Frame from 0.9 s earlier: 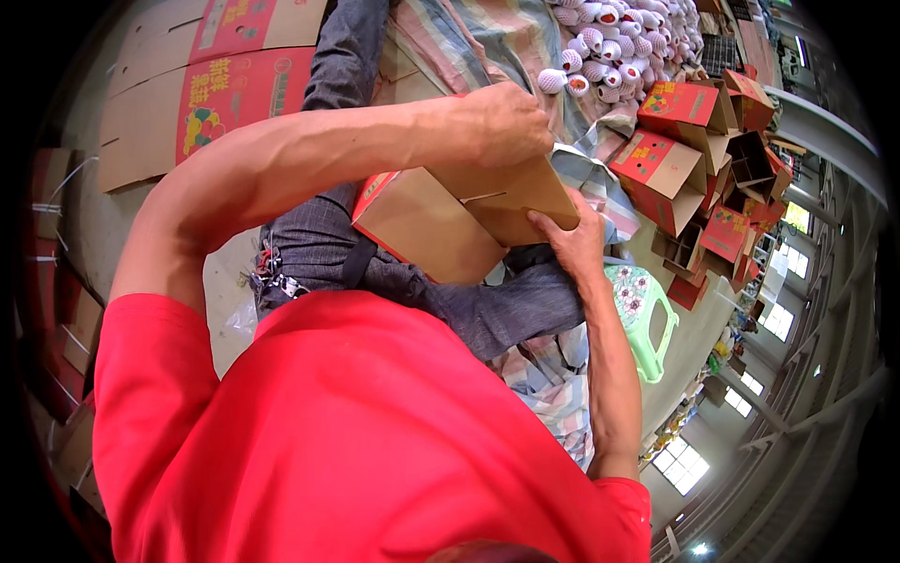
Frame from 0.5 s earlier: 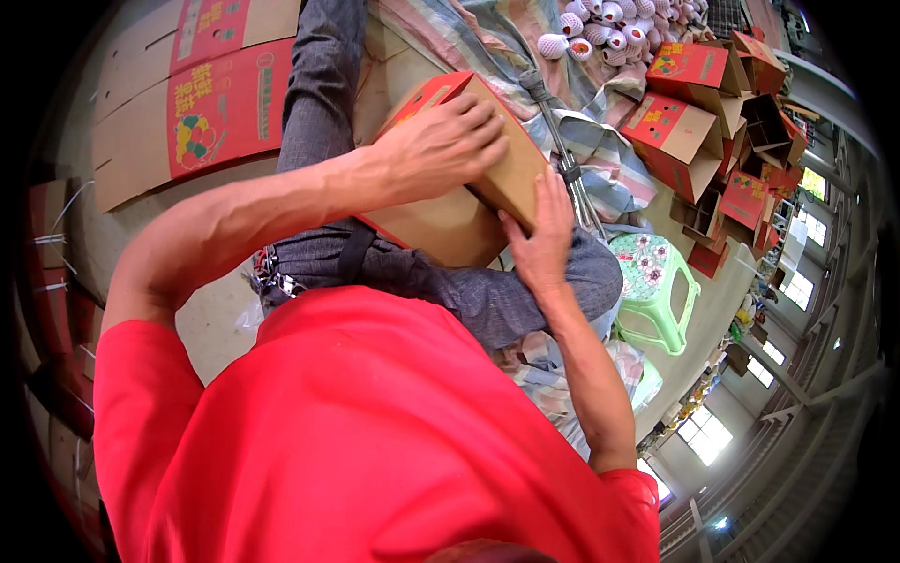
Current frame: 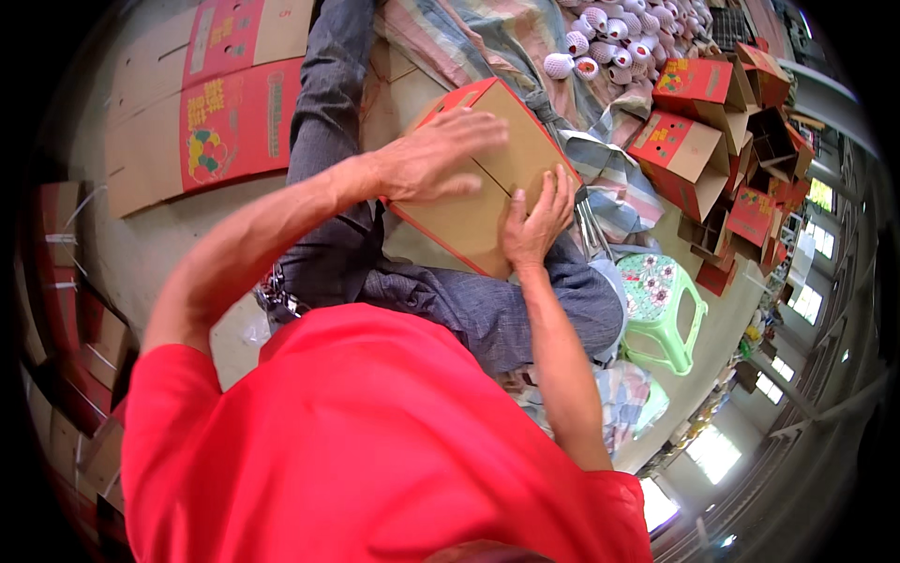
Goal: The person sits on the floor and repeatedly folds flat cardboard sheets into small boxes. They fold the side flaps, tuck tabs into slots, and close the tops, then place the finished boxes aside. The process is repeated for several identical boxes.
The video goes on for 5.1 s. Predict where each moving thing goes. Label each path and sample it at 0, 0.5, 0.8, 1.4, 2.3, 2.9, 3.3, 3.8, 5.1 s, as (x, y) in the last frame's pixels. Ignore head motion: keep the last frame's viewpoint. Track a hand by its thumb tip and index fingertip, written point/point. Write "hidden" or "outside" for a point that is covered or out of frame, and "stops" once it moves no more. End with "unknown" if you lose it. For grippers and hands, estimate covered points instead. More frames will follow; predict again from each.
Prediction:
red and brown cardboard box with dividers: (478, 176) (506, 187) (503, 153) (468, 154) (472, 159) (215, 49) outside hidden hidden
flat red and brown cardboard box sheet: (190, 91) (190, 91) (190, 91) (190, 91) (190, 91) (190, 91) (190, 91) (190, 91) (175, 105)
left hand: (472, 175)/(492, 123) (451, 134)/(442, 139) (494, 153)/(516, 123) (448, 205)/(458, 182) (453, 175)/(483, 141) (258, 197)/(258, 192) (265, 234)/(267, 228) (244, 204)/(235, 194) (232, 156)/(233, 168)
right hand: (513, 196)/(545, 176) (584, 237)/(572, 231) (589, 217)/(587, 212) (525, 177)/(526, 181) (531, 187)/(531, 189) (364, 44)/(367, 44) outside (615, 64)/(615, 62) (456, 132)/(455, 116)

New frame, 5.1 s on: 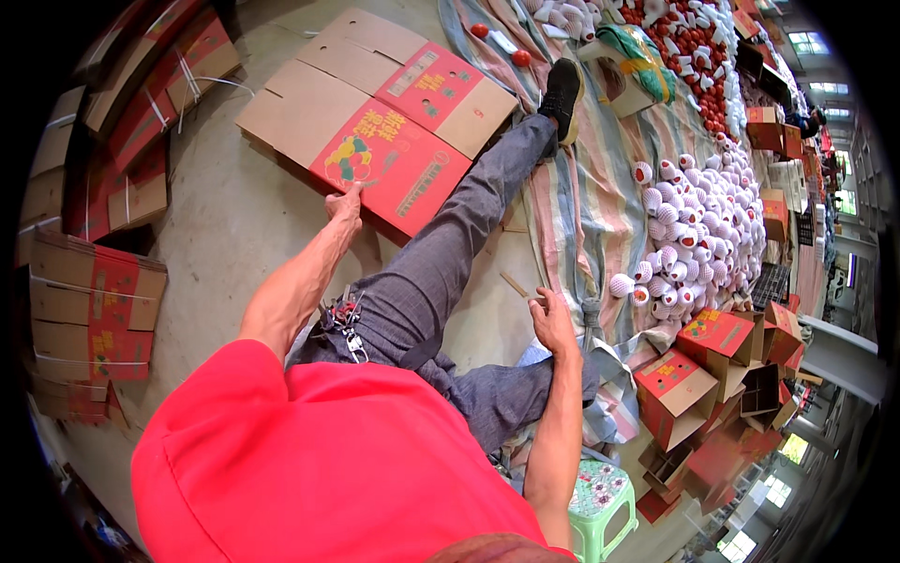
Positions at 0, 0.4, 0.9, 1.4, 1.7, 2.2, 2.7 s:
flat red and brown cardboard box sheet: (374, 107) (375, 79) (600, 95) (601, 279) (606, 282) (612, 298) (616, 292)
left hand: (360, 180)/(350, 189) (367, 112)/(367, 113) (509, 221)/(515, 204) (476, 304)/(488, 295) (463, 307)/(479, 298) stops
right hand: (533, 303)/(538, 290) (533, 300)/(538, 287) (647, 269)/(650, 259) (640, 307)/(642, 296) (641, 297)/(642, 290) (659, 297)/(656, 293) (680, 333)/(679, 330)

